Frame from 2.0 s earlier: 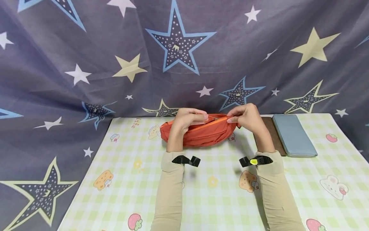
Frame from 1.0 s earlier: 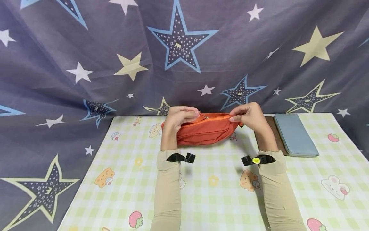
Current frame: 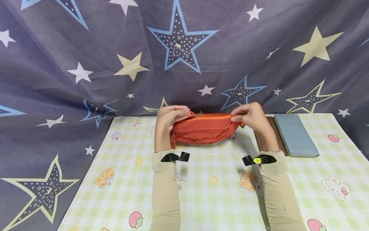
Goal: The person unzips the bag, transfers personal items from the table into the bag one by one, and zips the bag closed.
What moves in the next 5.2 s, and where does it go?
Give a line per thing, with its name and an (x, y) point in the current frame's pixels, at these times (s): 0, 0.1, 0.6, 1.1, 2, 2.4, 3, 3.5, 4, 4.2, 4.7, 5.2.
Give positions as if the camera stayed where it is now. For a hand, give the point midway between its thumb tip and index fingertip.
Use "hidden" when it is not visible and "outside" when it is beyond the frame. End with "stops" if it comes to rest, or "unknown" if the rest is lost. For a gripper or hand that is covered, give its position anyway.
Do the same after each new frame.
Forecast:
orange waist bag: (204, 129) (204, 129) (203, 129) (203, 129) (202, 128) (202, 128) (202, 129) (203, 128) (203, 129) (204, 130) (207, 131) (216, 127)
left hand: (184, 109) (182, 108) (177, 108) (170, 107) (162, 108) (161, 108) (159, 108) (161, 111) (168, 119) (170, 123) (173, 122) (179, 112)
right hand: (226, 117) (226, 117) (226, 117) (227, 117) (227, 117) (227, 118) (227, 117) (228, 116) (228, 115) (228, 116) (233, 117) (241, 115)

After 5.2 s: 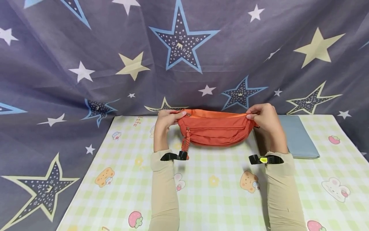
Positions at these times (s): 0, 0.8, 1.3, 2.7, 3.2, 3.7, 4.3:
left hand: (179, 112) (179, 113) (183, 117) (187, 115) (187, 118) (189, 117) (185, 115)
right hand: (242, 115) (239, 110) (234, 119) (191, 125) (194, 124) (196, 119) (202, 120)

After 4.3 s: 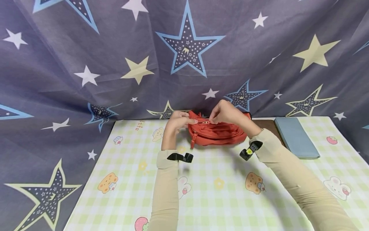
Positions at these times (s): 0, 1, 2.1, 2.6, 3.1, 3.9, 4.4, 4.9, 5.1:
orange waist bag: (217, 132) (214, 131) stops
left hand: (189, 118) (181, 117) (176, 116) (177, 115) (178, 115) (178, 115) (177, 117) (192, 123) (195, 125)
right hand: (207, 122) (222, 117) (233, 116) (237, 116) (243, 116) (242, 121) (215, 121) (214, 123) (213, 120)

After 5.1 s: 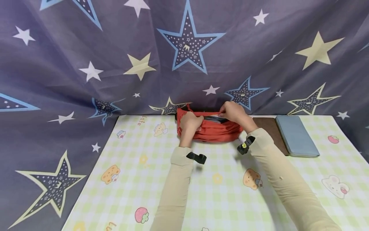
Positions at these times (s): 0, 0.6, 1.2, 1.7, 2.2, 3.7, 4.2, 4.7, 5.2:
orange waist bag: (212, 128) (213, 130) (213, 131) (214, 132) (213, 133) (209, 138) stops
left hand: (196, 121) (196, 125) (190, 127) (191, 128) (192, 104) (194, 114) (197, 114) (198, 114) (200, 114)
right hand: (214, 117) (215, 112) (213, 110) (215, 112) (218, 121) (225, 133) (220, 133) (238, 115) (282, 100)

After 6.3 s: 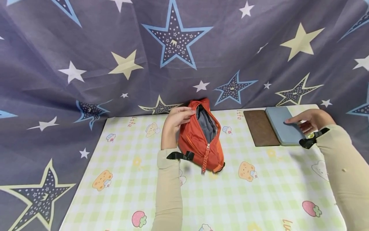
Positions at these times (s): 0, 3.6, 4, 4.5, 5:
light blue wallet: (285, 126) (237, 103) (226, 107) (225, 117) (221, 125)
right hand: (284, 124) (240, 103) (230, 104) (226, 107) (216, 115)

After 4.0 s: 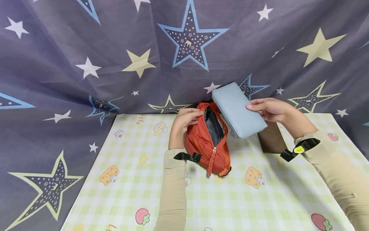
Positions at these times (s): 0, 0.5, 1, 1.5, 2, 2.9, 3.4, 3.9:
light blue wallet: (239, 110) (238, 120) (233, 128) (229, 132) (223, 131) (221, 132) (217, 128) (219, 128)
right hand: (241, 107) (237, 110) (226, 118) (221, 120) (217, 122) (222, 128) (216, 123) (221, 126)

